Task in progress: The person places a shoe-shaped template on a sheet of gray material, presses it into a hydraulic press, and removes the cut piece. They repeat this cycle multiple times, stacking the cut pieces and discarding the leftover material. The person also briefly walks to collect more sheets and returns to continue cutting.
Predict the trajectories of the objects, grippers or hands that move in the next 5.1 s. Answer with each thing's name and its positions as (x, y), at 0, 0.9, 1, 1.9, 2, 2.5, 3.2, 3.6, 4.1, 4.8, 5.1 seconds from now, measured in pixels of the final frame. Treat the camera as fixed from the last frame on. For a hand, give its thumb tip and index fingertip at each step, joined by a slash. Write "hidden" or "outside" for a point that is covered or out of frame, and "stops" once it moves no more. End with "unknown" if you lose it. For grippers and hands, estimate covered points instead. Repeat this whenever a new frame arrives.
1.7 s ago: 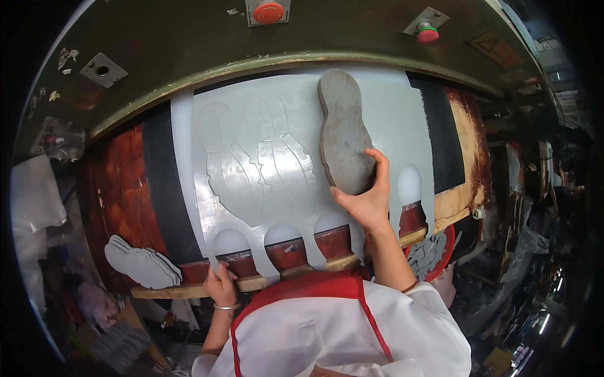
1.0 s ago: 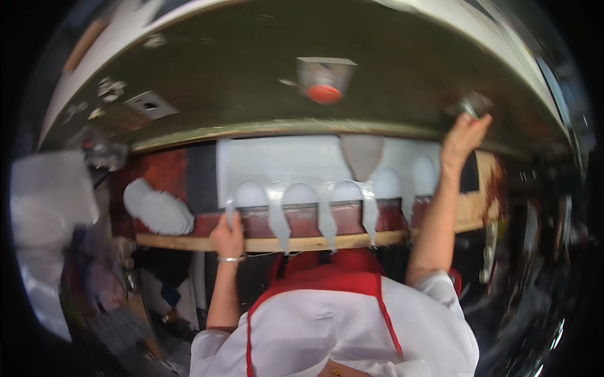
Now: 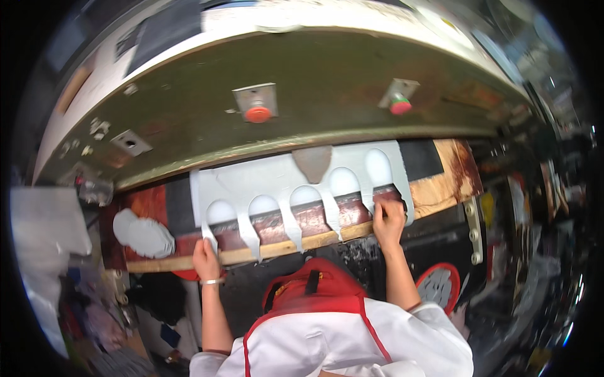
shoe-shaped cutting template: (312, 162) (338, 131) (347, 127) (322, 116) (322, 116) (322, 116) (322, 116) (362, 163) (442, 198) (446, 204) (446, 204)
gray sheet with cutouts: (293, 181) (287, 180) (289, 176) (274, 158) (270, 149) (265, 125) (267, 166) (279, 200) (305, 214) (312, 231) (308, 235)
bunch of gray cut sole pieces: hidden hidden hidden hidden hidden hidden hidden hidden hidden (361, 201) (310, 65)
sliding press table with white cutting board: (293, 203) (288, 154) (288, 154) (277, 166) (275, 158) (270, 150) (272, 182) (285, 185) stops
left hand: (206, 240)/(209, 244) (186, 234)/(178, 219) (186, 233)/(177, 218) (178, 207)/(172, 204) (174, 193)/(170, 191) (168, 170)/(167, 171) (169, 216)/(165, 213) (304, 198)/(301, 166) (296, 193)/(301, 163) (332, 236)/(365, 225) (298, 77)/(306, 72)
right hand: (377, 206)/(379, 201) (324, 170)/(349, 148) (328, 162)/(353, 141) (360, 63)/(396, 58) (342, 49)/(390, 47) (330, 117)/(350, 112) (337, 158)/(364, 137) (349, 203)/(379, 166) (429, 226)/(450, 202) (368, 248)/(368, 251) (357, 275)/(360, 269)

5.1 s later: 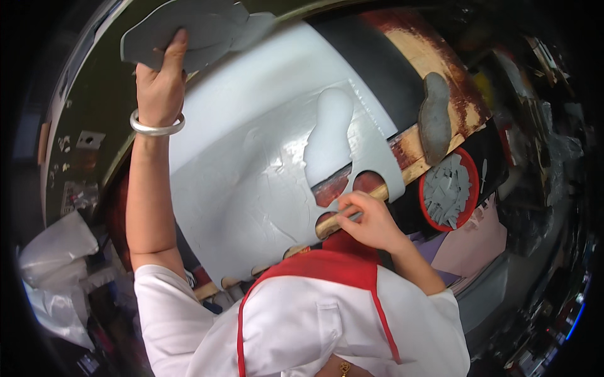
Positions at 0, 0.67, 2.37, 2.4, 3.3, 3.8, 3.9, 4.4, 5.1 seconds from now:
gray sheet with cutouts: (278, 184) (278, 180) (292, 159) (292, 160) (284, 154) (294, 153) stops
bunch of gray cut sole pieces: (193, 36) (272, 172) (205, 238) (207, 236) (47, 221) hidden (180, 17) (297, 33) (174, 226)
left hand: (187, 52)/(195, 43) (272, 203)/(281, 178) (222, 262)/(230, 251) (224, 264)/(231, 252) unknown
right hand: (340, 215)/(344, 208) (319, 192)/(322, 208) (251, 259)/(251, 259) (251, 257)/(251, 257) (234, 214)/(233, 211) (205, 128)/outside (229, 97)/(267, 12) (328, 96)/(310, 82) (217, 228)/(213, 213)

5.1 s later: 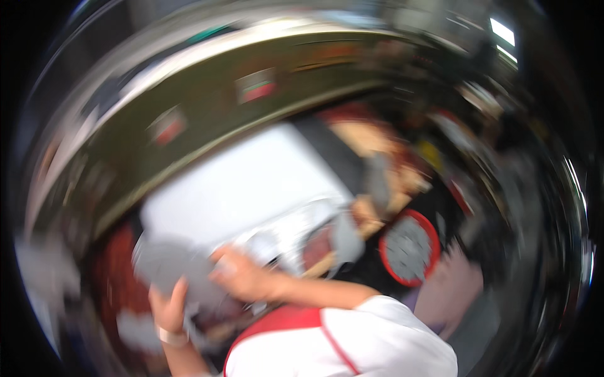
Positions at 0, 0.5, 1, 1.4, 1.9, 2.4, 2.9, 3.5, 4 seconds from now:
gray sheet with cutouts: (283, 240) (283, 240) (275, 250) (259, 244) (349, 295) outside outside stops
bunch of gray cut sole pieces: (179, 269) (116, 310) (144, 327) hidden hidden hidden hidden hidden hidden
left hand: (178, 281)/(172, 262) (127, 325)/(122, 307) (204, 331)/(189, 323) (202, 303)/(193, 295) (323, 272)/(320, 258) outside outside (385, 338)/(385, 336) (417, 355)/(417, 352)
right hand: (218, 274)/(215, 262) (309, 216)/(308, 205) (364, 207)/(367, 204) (358, 233)/(360, 233) (416, 364)/(412, 366) unknown

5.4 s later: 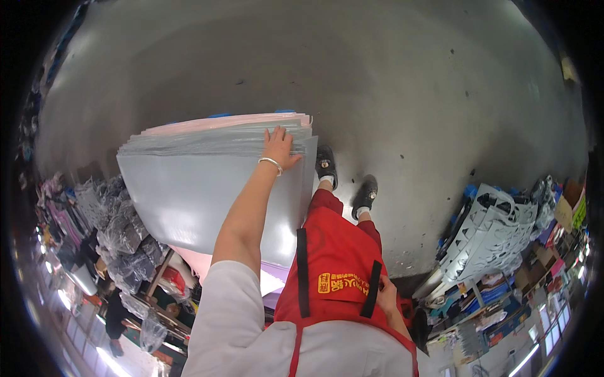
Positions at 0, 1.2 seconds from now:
left hand: (299, 158)/(289, 136) (276, 186)/(274, 170)
right hand: (373, 284)/(376, 277) (331, 172)/(334, 155)

